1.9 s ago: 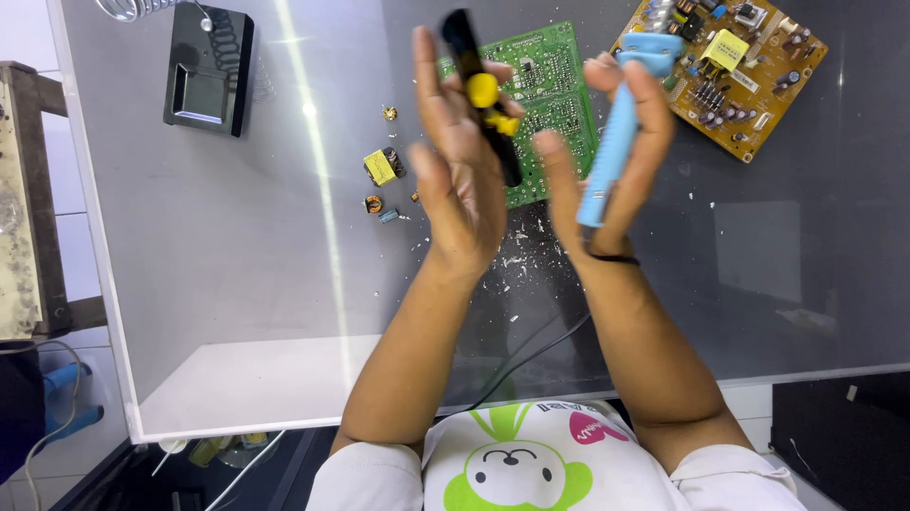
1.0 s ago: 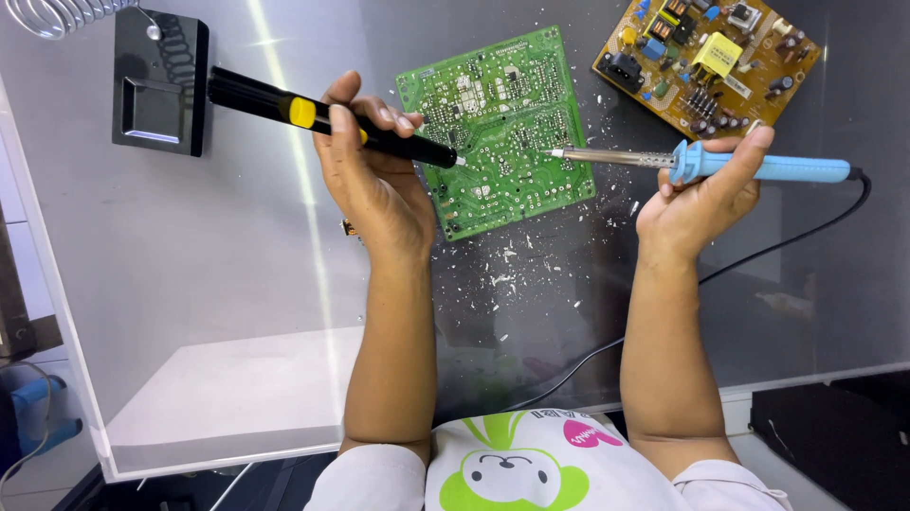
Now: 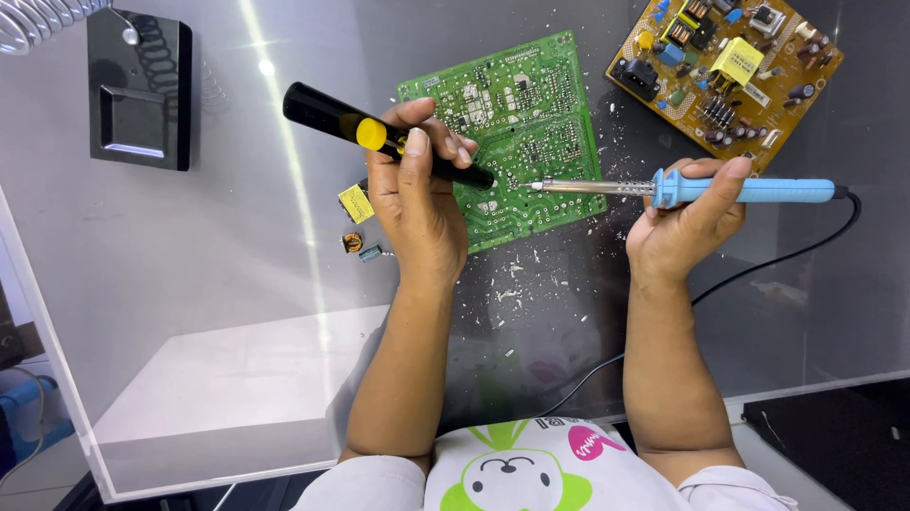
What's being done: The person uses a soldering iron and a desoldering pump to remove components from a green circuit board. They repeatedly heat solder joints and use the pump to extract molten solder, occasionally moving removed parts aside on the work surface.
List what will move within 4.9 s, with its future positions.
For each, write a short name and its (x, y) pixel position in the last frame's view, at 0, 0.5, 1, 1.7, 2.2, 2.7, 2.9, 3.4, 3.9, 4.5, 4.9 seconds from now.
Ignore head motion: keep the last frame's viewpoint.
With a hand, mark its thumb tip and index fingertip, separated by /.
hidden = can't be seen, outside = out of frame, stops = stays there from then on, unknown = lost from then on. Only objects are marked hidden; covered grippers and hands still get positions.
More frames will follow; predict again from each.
black and yellow desoldering pump: (394, 142) (392, 140) (345, 130) (369, 127) (368, 123) (306, 132) (307, 131) (304, 129) (308, 127) (317, 129) (328, 126)
blue soldering iron: (682, 189) (684, 188) (693, 185) (653, 190) (658, 190) (656, 183) (634, 191) (618, 199) (620, 203) (595, 225) (589, 230)
left hand: (416, 136)/(424, 112) (415, 136)/(422, 110) (367, 132)/(354, 88) (403, 129)/(385, 92) (403, 129)/(377, 85) (332, 130)/(306, 93) (336, 130)/(311, 91) (337, 129)/(311, 87) (338, 129)/(316, 85) (341, 132)/(327, 79) (352, 132)/(344, 83)
right hand: (743, 167)/(686, 181) (741, 165)/(686, 179) (758, 164)/(699, 176) (702, 178)/(658, 182) (713, 177)/(665, 180) (701, 170)/(670, 173) (679, 183)/(654, 186) (653, 188)/(634, 192) (652, 195)/(633, 194) (616, 218)/(619, 221) (604, 221)/(610, 227)

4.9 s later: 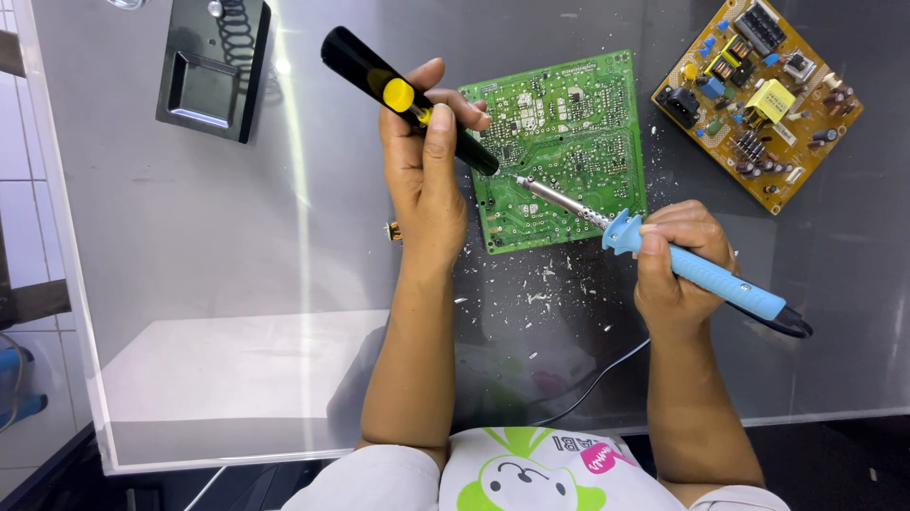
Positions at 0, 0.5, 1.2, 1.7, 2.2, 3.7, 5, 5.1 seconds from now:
black and yellow desoldering pump: (415, 109) (426, 111) (452, 117) (434, 139) (389, 159) (430, 119) (441, 121) (442, 121)
blue soldering iron: (636, 237) (626, 242) (650, 244) (713, 227) (732, 198) (692, 220) (676, 224) (676, 224)
left hand: (439, 116)/(435, 71) (455, 117)/(446, 72) (476, 121)/(474, 78) (428, 137)/(473, 139) (330, 137)/(411, 162) (448, 118)/(449, 72) (480, 128)/(472, 79) (480, 129)/(472, 78)
right hand: (652, 229)/(655, 236) (641, 239)/(646, 244) (674, 237)/(669, 239) (764, 236)/(730, 227) (771, 221)/(753, 196) (751, 210)/(702, 213) (730, 216)/(682, 218) (729, 218)/(683, 219)

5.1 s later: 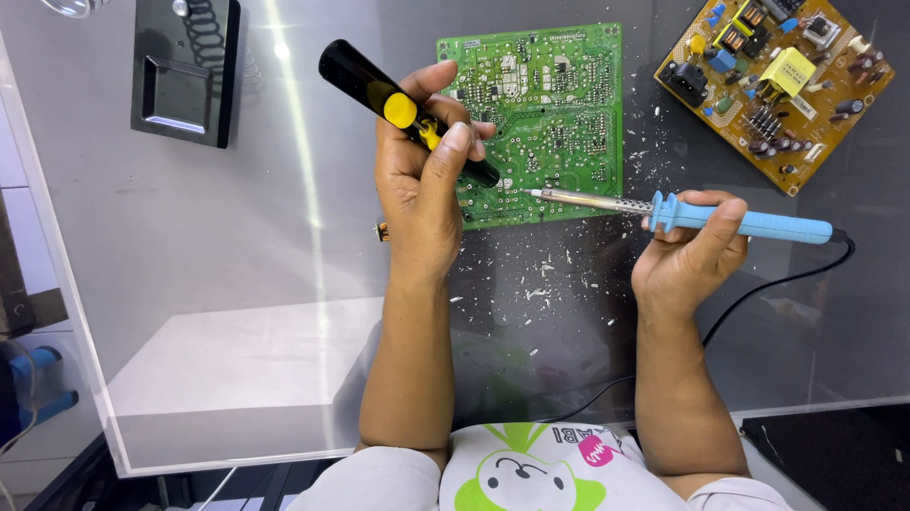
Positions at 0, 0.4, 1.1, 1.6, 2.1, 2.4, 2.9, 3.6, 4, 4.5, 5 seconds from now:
black and yellow desoldering pump: (415, 122) (424, 124) (438, 128) (478, 128) (419, 168) (378, 168) (358, 165) (418, 130) (418, 130) (423, 131) (419, 124)
blue soldering iron: (680, 214) (683, 215) (674, 219) (701, 205) (766, 212) (781, 207) (757, 224) (710, 220) (697, 221) (690, 232) (676, 224)
green circuit board: (532, 126) (532, 126) (545, 131) (541, 130) (542, 128) (528, 135) (528, 135) (528, 135) (528, 135) (528, 135) (502, 145)
left hand: (457, 129)/(445, 73) (467, 132)/(455, 74) (484, 143)/(475, 79) (517, 143)/(517, 88) (309, 200)/(462, 201) (302, 154)/(400, 192) (307, 162)/(359, 147) (447, 126)/(422, 74) (450, 126)/(415, 66) (457, 125)/(423, 66) (451, 119)/(414, 56)
right hand: (737, 207)/(688, 208) (740, 207)/(690, 208) (719, 209)/(686, 210) (757, 197)/(711, 197) (846, 206)/(782, 205) (858, 209)/(798, 204) (831, 226)/(767, 222) (772, 224)/(721, 215) (755, 222)/(708, 215) (737, 231)/(706, 229) (697, 205)/(693, 215)

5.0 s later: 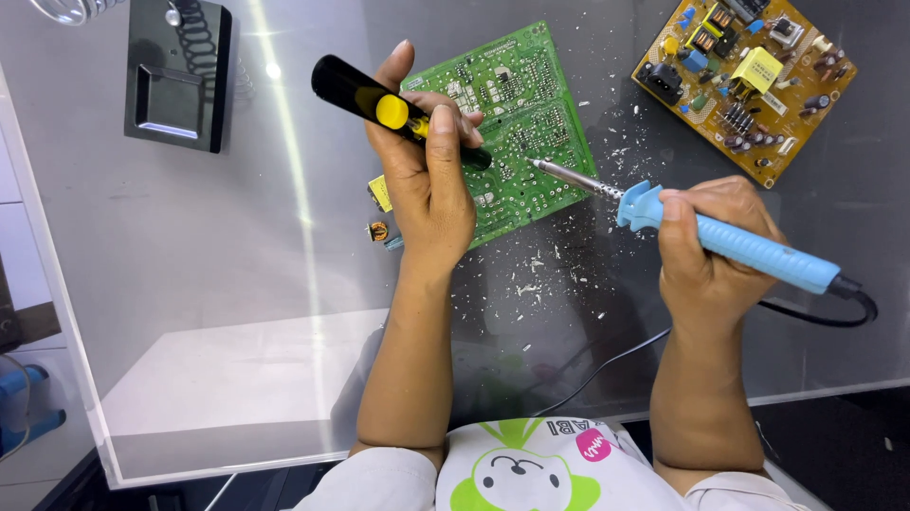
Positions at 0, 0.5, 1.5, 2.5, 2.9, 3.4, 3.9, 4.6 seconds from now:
black and yellow desoldering pump: (407, 119) (408, 121) (459, 130) (334, 175) (327, 172) (360, 157) (393, 148) (408, 143)
blue soldering iron: (657, 212) (658, 196) (668, 196) (681, 222) stops
left hand: (438, 113)/(401, 55) (448, 117)/(397, 56) (498, 128)/(454, 69) (246, 181)/(370, 204) (278, 155)/(327, 122) (324, 149)/(363, 103) (370, 141)/(403, 101) (394, 139)/(422, 100)
right hand: (676, 192)/(673, 202) (667, 172)/(677, 188) (685, 176)/(684, 184) (737, 209)/(692, 216) (745, 212)/(704, 217) stops

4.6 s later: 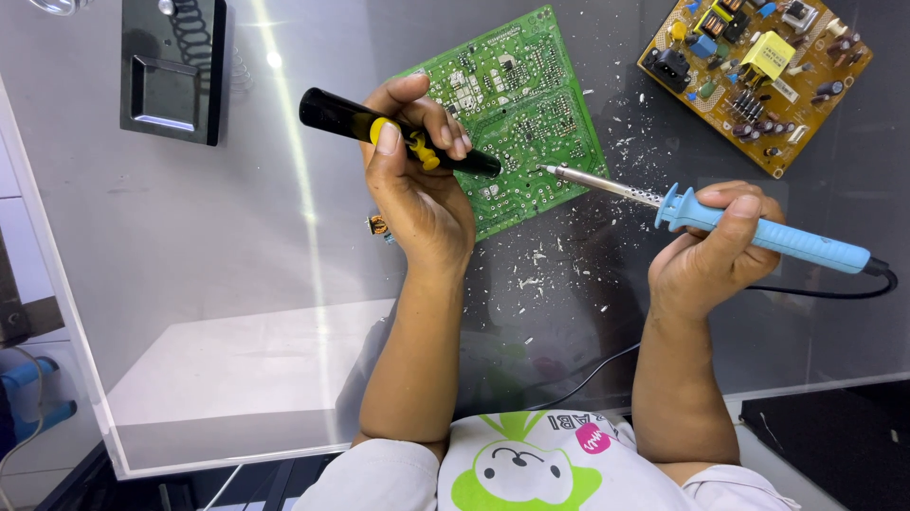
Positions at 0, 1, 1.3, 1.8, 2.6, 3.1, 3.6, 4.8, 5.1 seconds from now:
black and yellow desoldering pump: (405, 136) (425, 127) (440, 124) (457, 124) (350, 174) (318, 174) (339, 132) (357, 99) (357, 100)
blue soldering iron: (691, 212) (674, 179) (673, 175) (675, 182) (710, 218) (707, 218) (678, 205) (656, 219) (656, 221)
left hand: (391, 131)/(419, 91) (469, 124)/(428, 69) (481, 125)/(448, 66) (499, 126)/(467, 68) (247, 177)/(387, 197) (266, 170)/(287, 150) (368, 121)/(334, 91) (387, 90)/(304, 41) (386, 91)/(304, 41)
right hand: (752, 201)/(709, 208) (704, 143)/(685, 161) (693, 142)/(681, 158) (692, 154)/(679, 168) (765, 198)/(721, 209) (764, 207)/(725, 212) (723, 200)/(694, 195) (704, 210)/(673, 210) (702, 213)/(672, 213)

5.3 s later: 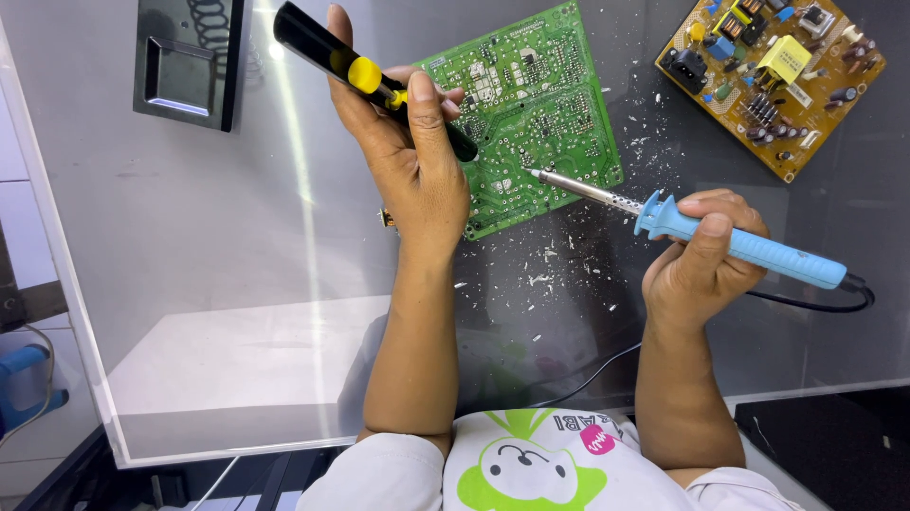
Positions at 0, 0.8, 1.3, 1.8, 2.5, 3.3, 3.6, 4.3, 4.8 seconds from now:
black and yellow desoldering pump: (381, 88) (388, 84) (396, 89) (437, 93) (460, 100) (352, 160) (331, 154) (371, 116) (391, 106)
blue soldering iron: (673, 221) (651, 181) (642, 171) (647, 180) (779, 193) (674, 60) (659, 78) (656, 76) (803, 83)
green circuit board: (515, 121) (509, 120) (506, 115) (506, 115) (506, 115) (506, 115) (507, 116) (502, 136) (550, 151)
left hand: (416, 79)/(330, 28) (424, 79)/(344, 26) (437, 85)/(353, 25) (476, 91)/(407, 26) (505, 110)/(486, 73) (256, 128)/(377, 193) (287, 136)/(303, 115) (321, 84)/(370, 64) (412, 96)/(367, 55)
right hand: (720, 215)/(691, 215) (674, 139)/(664, 158) (654, 127)/(654, 154) (651, 148)/(649, 168) (852, 189)/(801, 185) (726, 58)/(691, 46) (711, 82)/(677, 67) (713, 83)/(676, 65) (905, 66)/(815, 67)

